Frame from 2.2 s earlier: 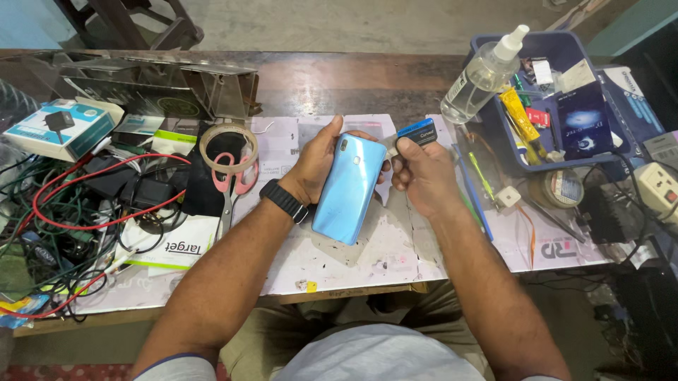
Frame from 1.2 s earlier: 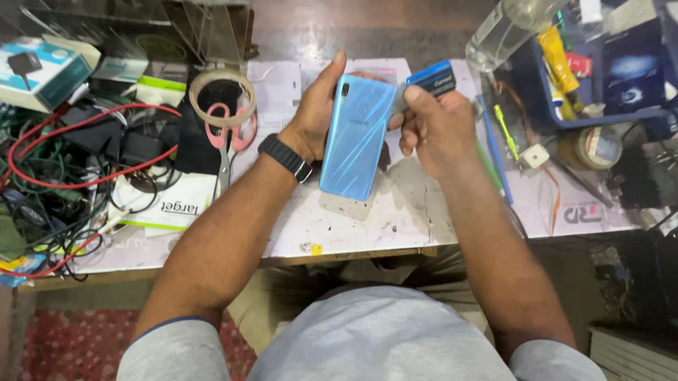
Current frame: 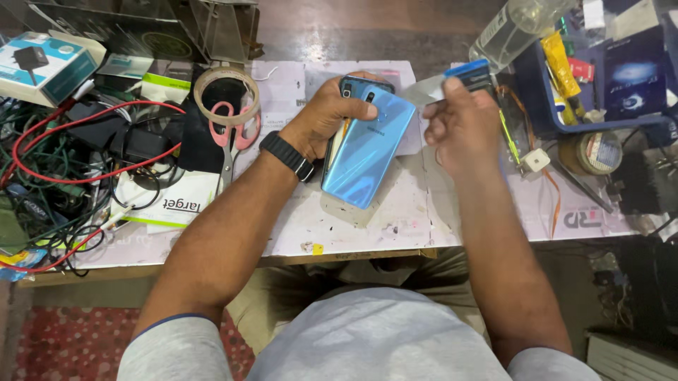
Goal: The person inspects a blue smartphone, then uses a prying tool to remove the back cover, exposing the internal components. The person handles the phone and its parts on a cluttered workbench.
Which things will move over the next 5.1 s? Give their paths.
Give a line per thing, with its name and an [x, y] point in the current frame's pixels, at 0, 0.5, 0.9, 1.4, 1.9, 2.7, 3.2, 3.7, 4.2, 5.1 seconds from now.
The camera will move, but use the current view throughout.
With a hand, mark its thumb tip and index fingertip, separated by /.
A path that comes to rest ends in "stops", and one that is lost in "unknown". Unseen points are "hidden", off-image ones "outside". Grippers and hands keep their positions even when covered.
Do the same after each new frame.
blue smartphone body: [347, 127] [338, 120] [339, 119] [344, 120] [348, 123] [365, 150] [360, 155] stops
phone back cover, blue outside and black inside: [369, 146] [365, 132] [369, 132] [383, 139] [345, 264] [398, 197] [383, 119] [317, 102] [304, 129] [304, 129]
metal prying blade with blue and black handle: [453, 83] [445, 150] [437, 142] stops
left hand: [375, 112]/[385, 88] [361, 96]/[366, 75] [360, 71]/[366, 73] [320, 48]/[357, 72] [320, 45]/[360, 71] [367, 100]/[349, 97] [346, 56]/[340, 78] [320, 83]/[314, 76] [318, 143]/[307, 136] [345, 238]/[339, 243]
right hand: [452, 82]/[446, 94] [445, 149]/[462, 155] [380, 149]/[382, 146] [389, 163]/[390, 162] [374, 249]/[367, 242] [415, 208]/[421, 203] [400, 136]/[400, 116] [361, 133]/[364, 120] [384, 144]/[390, 140] [378, 155]/[382, 146]

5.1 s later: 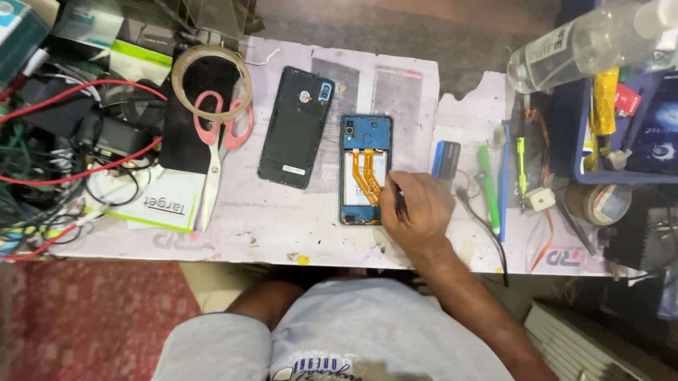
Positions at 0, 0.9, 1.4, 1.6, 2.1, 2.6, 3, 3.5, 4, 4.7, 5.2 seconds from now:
blue smartphone body: [366, 169] [382, 171] [381, 166] [415, 170] [424, 164] [446, 163] [429, 159] [406, 200] [365, 204] [368, 192] [377, 192]
metal prying blade with blue and black handle: [445, 167] [445, 167] [445, 167] [445, 167] [445, 167] [445, 167] [445, 167] [445, 167] [464, 186] [490, 181] [490, 181]
left hand: [343, 238]/[336, 241] [372, 329]/[375, 321] [342, 294]/[325, 297] [332, 272]/[313, 276] [348, 278]/[330, 282] [353, 286]/[337, 288] [348, 283]/[330, 283] [415, 207]/[389, 144] [353, 155]/[403, 170] [340, 138]/[378, 157] [329, 162]/[322, 131]
right hand: [389, 180]/[395, 174] [353, 223]/[397, 186] [384, 215]/[406, 190] [433, 188]/[435, 182] [451, 196]/[437, 169] [464, 197]/[451, 177] [449, 215]/[446, 174] [397, 254]/[413, 217] [431, 248]/[433, 241] [387, 212]/[406, 170] [399, 215]/[408, 179]

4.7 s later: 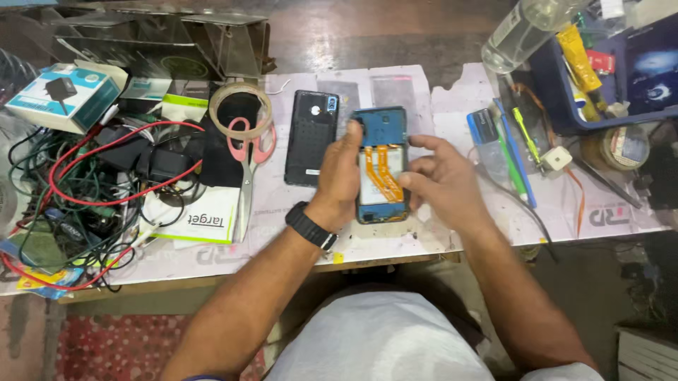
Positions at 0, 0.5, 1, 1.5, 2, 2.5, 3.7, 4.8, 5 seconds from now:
blue smartphone body: [381, 165] [389, 166] [401, 168] [401, 167] [400, 170] [398, 165] stops
phone back cover, blue outside and black inside: [310, 138] [312, 123] [295, 123] stops
left hand: [350, 123]/[383, 134] [345, 145]/[333, 122] [367, 142]/[378, 128] [383, 165]/[399, 150] [379, 165]/[392, 153] [375, 163]/[389, 148] stops
right hand: [401, 177]/[408, 141] [411, 179]/[412, 149] [422, 182]/[420, 159] [423, 182]/[421, 162] [425, 184]/[420, 164] [424, 177]/[418, 163] stops

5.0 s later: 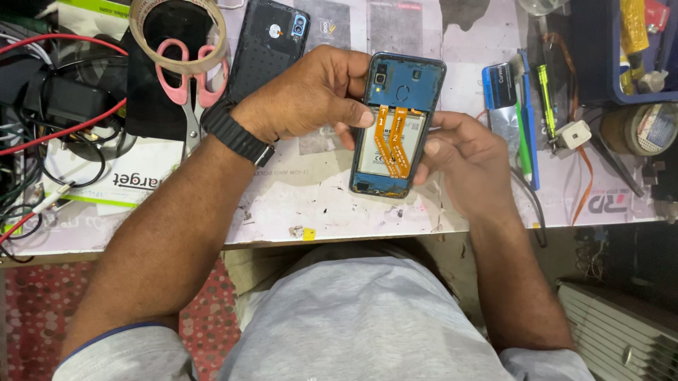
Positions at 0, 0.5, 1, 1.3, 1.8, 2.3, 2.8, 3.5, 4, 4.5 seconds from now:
left hand: [371, 119]/[393, 97] [373, 121]/[396, 97] [372, 116]/[398, 91] [375, 118]/[402, 93] stops

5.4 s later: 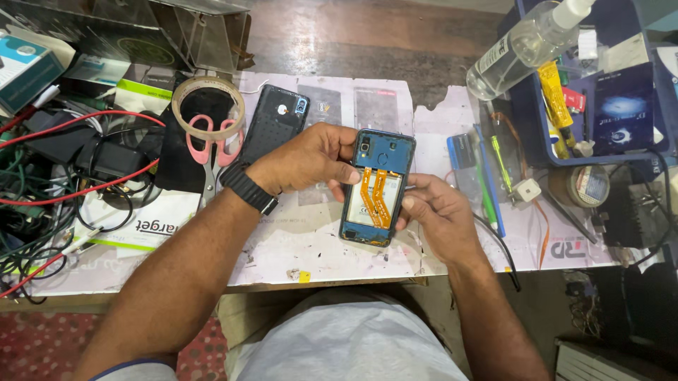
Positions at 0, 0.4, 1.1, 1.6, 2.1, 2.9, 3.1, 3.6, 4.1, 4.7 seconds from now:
blue smartphone body: [377, 187] [378, 188] [376, 189] [375, 188] [373, 189] [373, 188] [375, 188] [385, 177] [388, 174] [383, 192]
left hand: [357, 179]/[378, 162] [357, 180]/[378, 162] [357, 181]/[376, 162] [354, 182]/[371, 165] [353, 183]/[369, 166] [354, 183]/[370, 165] [355, 181]/[372, 163] [361, 168]/[372, 152] [377, 145]/[380, 103] [370, 162]/[373, 133]
right hand: [407, 201]/[397, 183] [407, 201]/[399, 184] [405, 200]/[397, 184] [400, 202]/[395, 185] [399, 203]/[394, 186] [399, 202]/[394, 186] [401, 203]/[395, 185] [399, 198]/[380, 164] [416, 167]/[363, 171] [406, 190]/[356, 192]

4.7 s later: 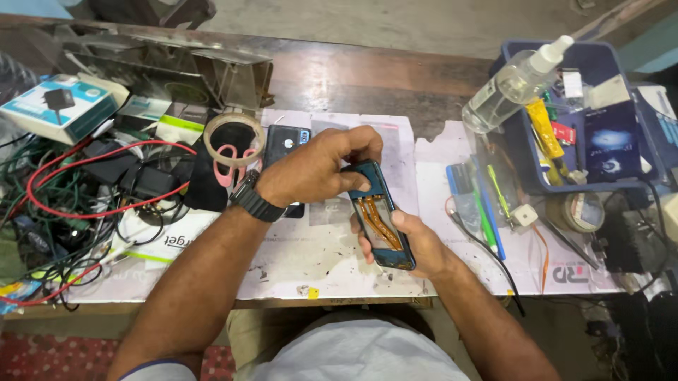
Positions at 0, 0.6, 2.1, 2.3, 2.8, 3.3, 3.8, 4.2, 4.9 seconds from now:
blue smartphone body: [379, 215] [381, 215] [384, 212] [387, 220] [385, 217] [387, 216] [378, 196] [361, 210] [359, 194]
left hand: [366, 188]/[368, 163] [363, 190]/[358, 169] [371, 194]/[374, 172] [374, 195]/[373, 172] [369, 193]/[379, 166] [376, 188]/[380, 159] [383, 182]/[380, 158] [367, 187]/[358, 183] [351, 171]/[347, 172]
right hand: [399, 212]/[356, 217] [393, 215]/[355, 198] [385, 242]/[376, 180] [394, 238]/[369, 187] [379, 238]/[385, 178] [392, 230]/[372, 184] [394, 183]/[387, 174] [402, 351]/[401, 345] [281, 336]/[280, 287]

